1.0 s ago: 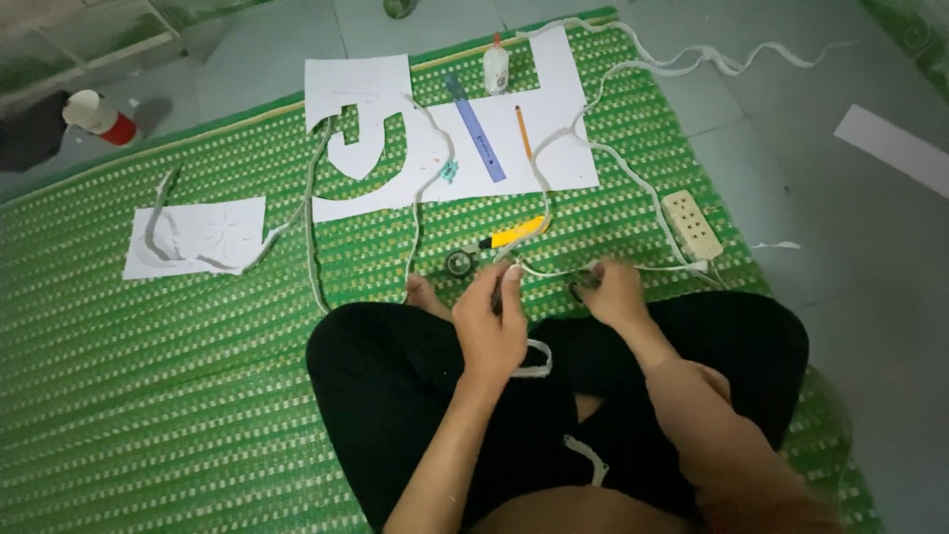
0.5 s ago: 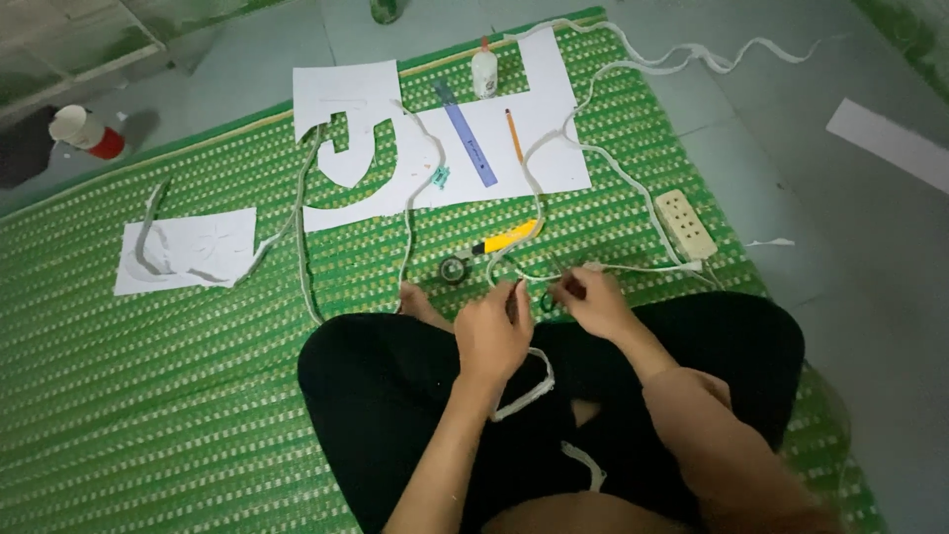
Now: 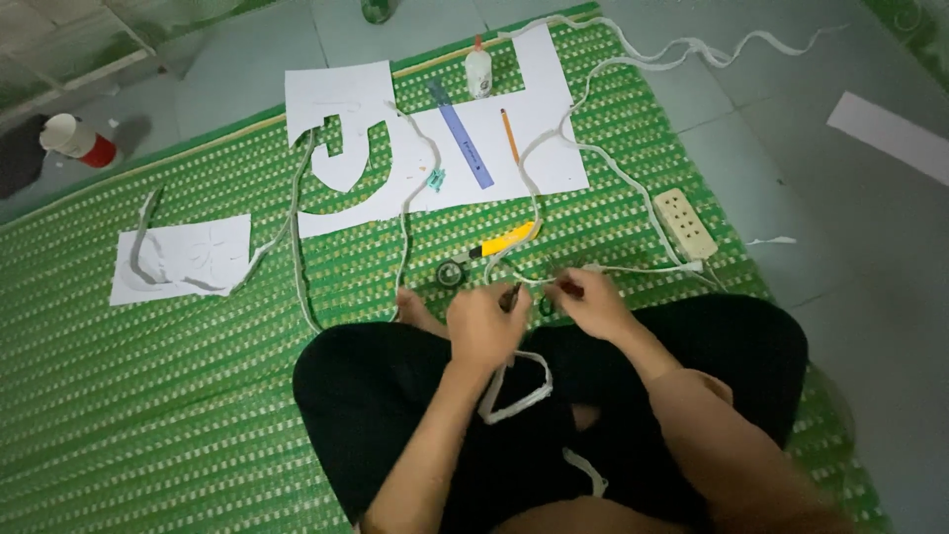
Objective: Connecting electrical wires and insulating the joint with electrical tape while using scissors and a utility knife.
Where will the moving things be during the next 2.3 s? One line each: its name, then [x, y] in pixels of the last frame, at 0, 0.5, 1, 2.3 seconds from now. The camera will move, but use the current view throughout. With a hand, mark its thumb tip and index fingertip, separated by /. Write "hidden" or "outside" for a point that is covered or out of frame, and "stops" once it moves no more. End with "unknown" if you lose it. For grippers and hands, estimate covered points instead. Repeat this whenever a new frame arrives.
white cable with black-taped joint: [506, 309] [523, 280] [536, 246] [514, 234]
left hand: [517, 283]/[508, 322] [522, 231]/[528, 258] [517, 210]/[526, 231] [509, 191]/[525, 211]
right hand: [550, 289]/[555, 297] [538, 247]/[545, 287] [533, 235]/[531, 263] [554, 277]/[534, 231]

